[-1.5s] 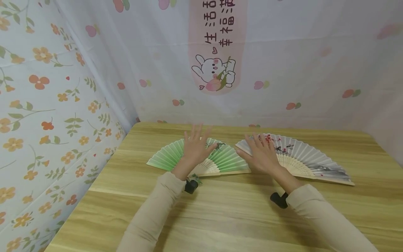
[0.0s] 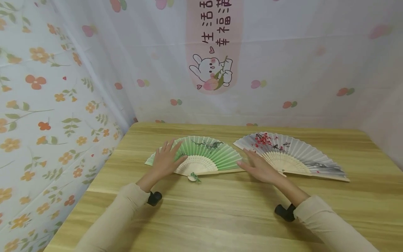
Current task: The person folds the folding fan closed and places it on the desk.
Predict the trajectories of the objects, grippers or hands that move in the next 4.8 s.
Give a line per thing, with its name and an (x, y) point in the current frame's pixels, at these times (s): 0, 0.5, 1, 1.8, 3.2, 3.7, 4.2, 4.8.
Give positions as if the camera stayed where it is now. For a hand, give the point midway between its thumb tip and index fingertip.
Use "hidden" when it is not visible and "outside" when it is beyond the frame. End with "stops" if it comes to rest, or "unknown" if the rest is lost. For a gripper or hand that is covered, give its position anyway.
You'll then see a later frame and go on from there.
left hand: (186, 149) (175, 153) (164, 155) (152, 159) (148, 161) stops
right hand: (244, 155) (246, 157) (247, 161) (248, 166) (250, 169) stops

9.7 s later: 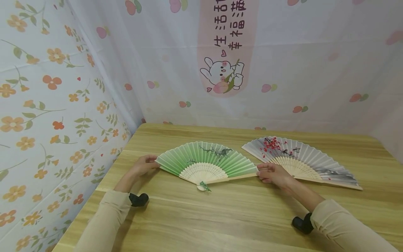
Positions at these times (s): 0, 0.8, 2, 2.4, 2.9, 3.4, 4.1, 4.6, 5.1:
green folding fan: (206, 161) (206, 161) (209, 157) (211, 156) (213, 153) (216, 150) (220, 151) (220, 151) (221, 154)
left hand: (160, 162) (160, 162) (162, 162) (162, 160) (162, 158) (164, 155) (170, 152) (171, 153) (174, 153)
right hand: (260, 170) (260, 170) (267, 167) (269, 166) (274, 164) (279, 161) (280, 158) stops

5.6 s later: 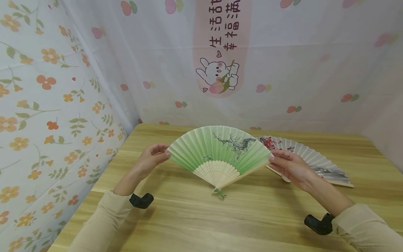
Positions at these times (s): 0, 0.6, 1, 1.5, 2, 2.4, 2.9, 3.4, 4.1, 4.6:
left hand: (172, 152) (174, 149) (175, 148) (177, 147) (179, 147) (179, 146) (180, 144) (182, 143) (186, 141) (189, 140)
right hand: (273, 155) (270, 154) (270, 152) (268, 152) (266, 151) (262, 149) (259, 148) (257, 147) (254, 144) (251, 143)

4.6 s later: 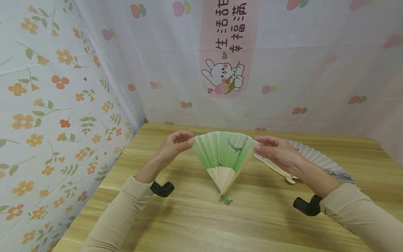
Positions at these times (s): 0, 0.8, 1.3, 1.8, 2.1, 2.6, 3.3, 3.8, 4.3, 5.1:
left hand: (195, 140) (198, 139) (200, 138) (201, 138) (202, 137) (204, 136) (204, 137) (206, 137) (209, 139) (211, 143)
right hand: (256, 143) (252, 144) (252, 142) (249, 141) (247, 141) (246, 140) (244, 137) stops

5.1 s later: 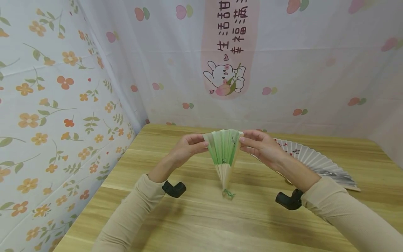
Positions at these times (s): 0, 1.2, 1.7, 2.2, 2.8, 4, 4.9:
green folding fan: (223, 157) (222, 162) (223, 164) (221, 164) (223, 163) (223, 165) (224, 166)
left hand: (212, 143) (217, 144) (220, 144) (218, 145) (221, 145) stops
right hand: (242, 137) (237, 140) (237, 140) (234, 139) (233, 142) stops

